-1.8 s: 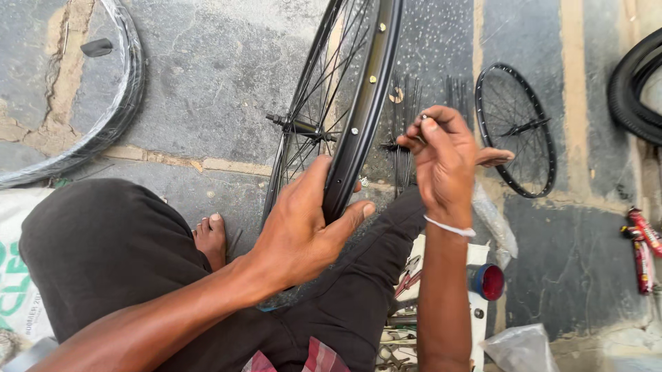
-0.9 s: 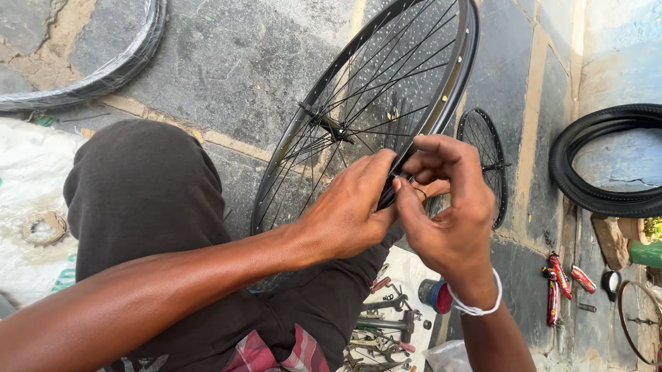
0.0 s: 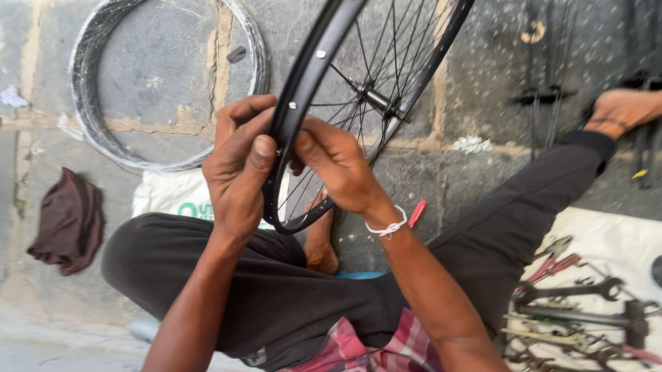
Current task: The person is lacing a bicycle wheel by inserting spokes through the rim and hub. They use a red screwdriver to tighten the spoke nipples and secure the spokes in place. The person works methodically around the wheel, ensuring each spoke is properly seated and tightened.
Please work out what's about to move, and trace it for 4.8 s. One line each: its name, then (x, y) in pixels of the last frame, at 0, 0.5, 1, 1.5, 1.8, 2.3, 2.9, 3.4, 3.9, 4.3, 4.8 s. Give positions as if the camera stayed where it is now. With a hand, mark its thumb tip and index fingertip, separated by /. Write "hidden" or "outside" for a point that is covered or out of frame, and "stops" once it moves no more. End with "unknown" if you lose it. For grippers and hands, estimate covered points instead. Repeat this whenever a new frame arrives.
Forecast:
black spoked bicycle wheel: (362, 100) (380, 97) (382, 97) (382, 99) (381, 98) (376, 99) (370, 92) (388, 69) (381, 67) (381, 71) (368, 79)
small silver spoke nipple: (278, 152) (271, 152) (265, 152) (270, 154) (269, 154) (267, 154) (271, 158) (325, 164) (318, 167) (321, 169) (310, 181)
left hand: (268, 144)/(278, 112) (264, 146)/(273, 113) (257, 146)/(267, 112) (260, 149)/(271, 117) (261, 150)/(271, 120) (258, 150)/(266, 118) (269, 156)/(280, 154) (369, 162)/(344, 105) (370, 165)/(340, 102) (371, 164)/(342, 102) (357, 182)/(353, 121)
right hand: (296, 145)/(279, 131) (283, 141)/(267, 143) (280, 164)/(284, 135) (277, 152)/(270, 145) (277, 154)/(271, 145) (287, 151)/(275, 144) (373, 134)/(375, 125) (370, 142)/(382, 111) (389, 112)/(394, 119) (382, 119)/(397, 113) (373, 148)/(365, 125)

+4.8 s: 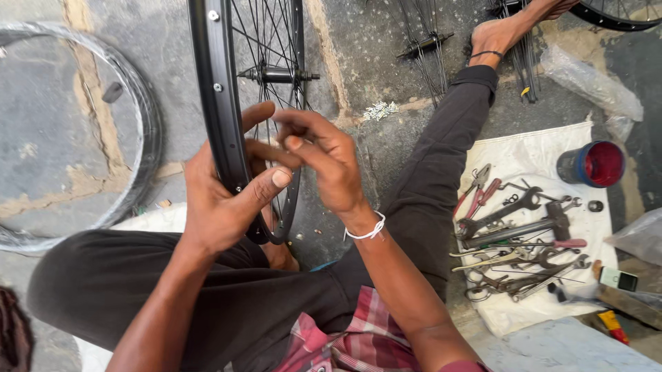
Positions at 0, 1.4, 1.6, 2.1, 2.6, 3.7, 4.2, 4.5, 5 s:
black spoked bicycle wheel: (264, 77) (242, 67) (238, 84) (220, 106) (218, 108) (290, 101) (287, 102) (290, 102) (283, 99)
small silver spoke nipple: (239, 189) (262, 179) hidden hidden hidden hidden hidden hidden hidden
small silver spoke nipple: hidden (391, 94) (395, 17) (267, 144) (262, 146) hidden hidden hidden hidden
left hand: (284, 177)/(264, 122) (310, 154)/(278, 133) (317, 156)/(278, 119) (313, 168)/(282, 131) (305, 168)/(275, 124) (192, 172)/(194, 137) (190, 173)/(189, 139) (195, 173)/(194, 141) (184, 160)/(186, 129)
right hand: (295, 142)/(282, 123) (395, 86)/(387, 81) (407, 19)/(391, 10) (282, 145)/(246, 82) (279, 143)/(240, 99) (212, 178)/(197, 172) (212, 168)/(185, 174) (214, 171)/(185, 163) (244, 187)/(220, 146)

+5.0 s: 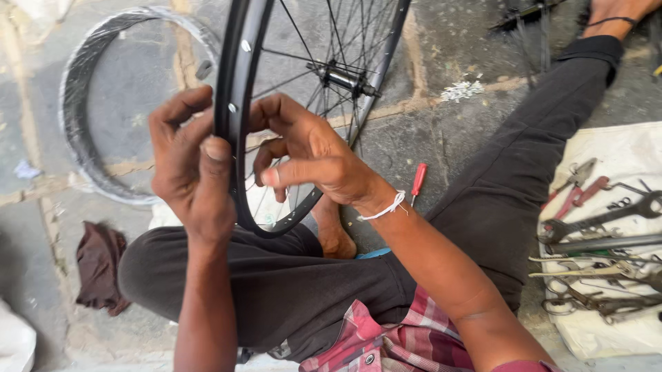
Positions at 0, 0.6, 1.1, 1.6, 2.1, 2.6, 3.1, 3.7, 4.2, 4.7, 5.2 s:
black spoked bicycle wheel: (323, 80) (306, 54) (305, 37) (300, 63) (290, 86) (292, 78) (293, 79) (359, 66) stops
small silver spoke nipple: hidden (251, 104) (284, 147) hidden hidden hidden hidden hidden hidden hidden hidden
small silver spoke nipple: hidden hidden hidden (434, 65) (320, 129) (327, 127) (325, 119) (266, 137) (258, 138) (251, 140) (253, 140)
left hand: (216, 143)/(220, 110) (280, 90)/(257, 66) (333, 128)/(298, 103) (369, 149)/(339, 103) (367, 165)/(342, 107) (371, 160)/(345, 98) (332, 133)/(335, 118) (254, 137)/(253, 105) (245, 137)/(246, 107) (242, 138)/(243, 108) (244, 138)/(242, 103)
right hand: (277, 173)/(255, 128) (442, 126)/(454, 124) (429, 120)/(437, 121) (445, 63)/(433, 60) (332, 132)/(310, 86) (339, 125)/(316, 71) (337, 116)/(349, 114) (287, 124)/(269, 133) (275, 149)/(260, 121) (273, 151)/(268, 127) (264, 133)/(257, 135)

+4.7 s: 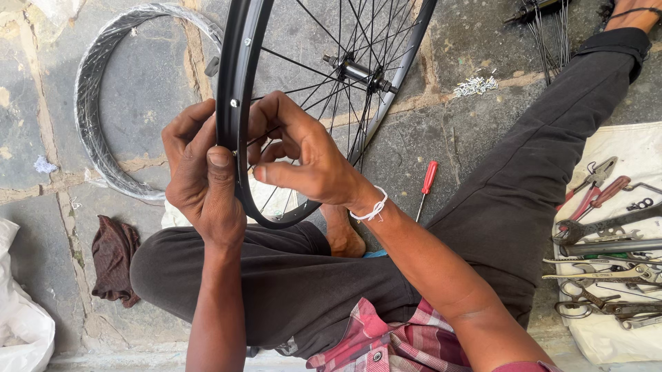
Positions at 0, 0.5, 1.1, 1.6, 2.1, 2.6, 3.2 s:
black spoked bicycle wheel: (339, 73) (341, 74) (337, 71) (327, 59) (303, 53) (300, 60) (306, 61)
small silver spoke nipple: (235, 153) (237, 153) (235, 153) (247, 156) (259, 160) (272, 169) (273, 171)
left hand: (224, 152)/(227, 121) (226, 152)/(226, 116) (225, 151)/(222, 117) (213, 154)/(210, 139) (312, 136)/(266, 98) (328, 162)/(280, 108) (326, 162)/(289, 109)
right hand: (258, 162)/(253, 138) (249, 144)/(243, 146) (243, 153)/(242, 142) (290, 130)/(288, 94) (350, 120)/(350, 113) (335, 87)/(343, 77) (351, 94)/(361, 87)

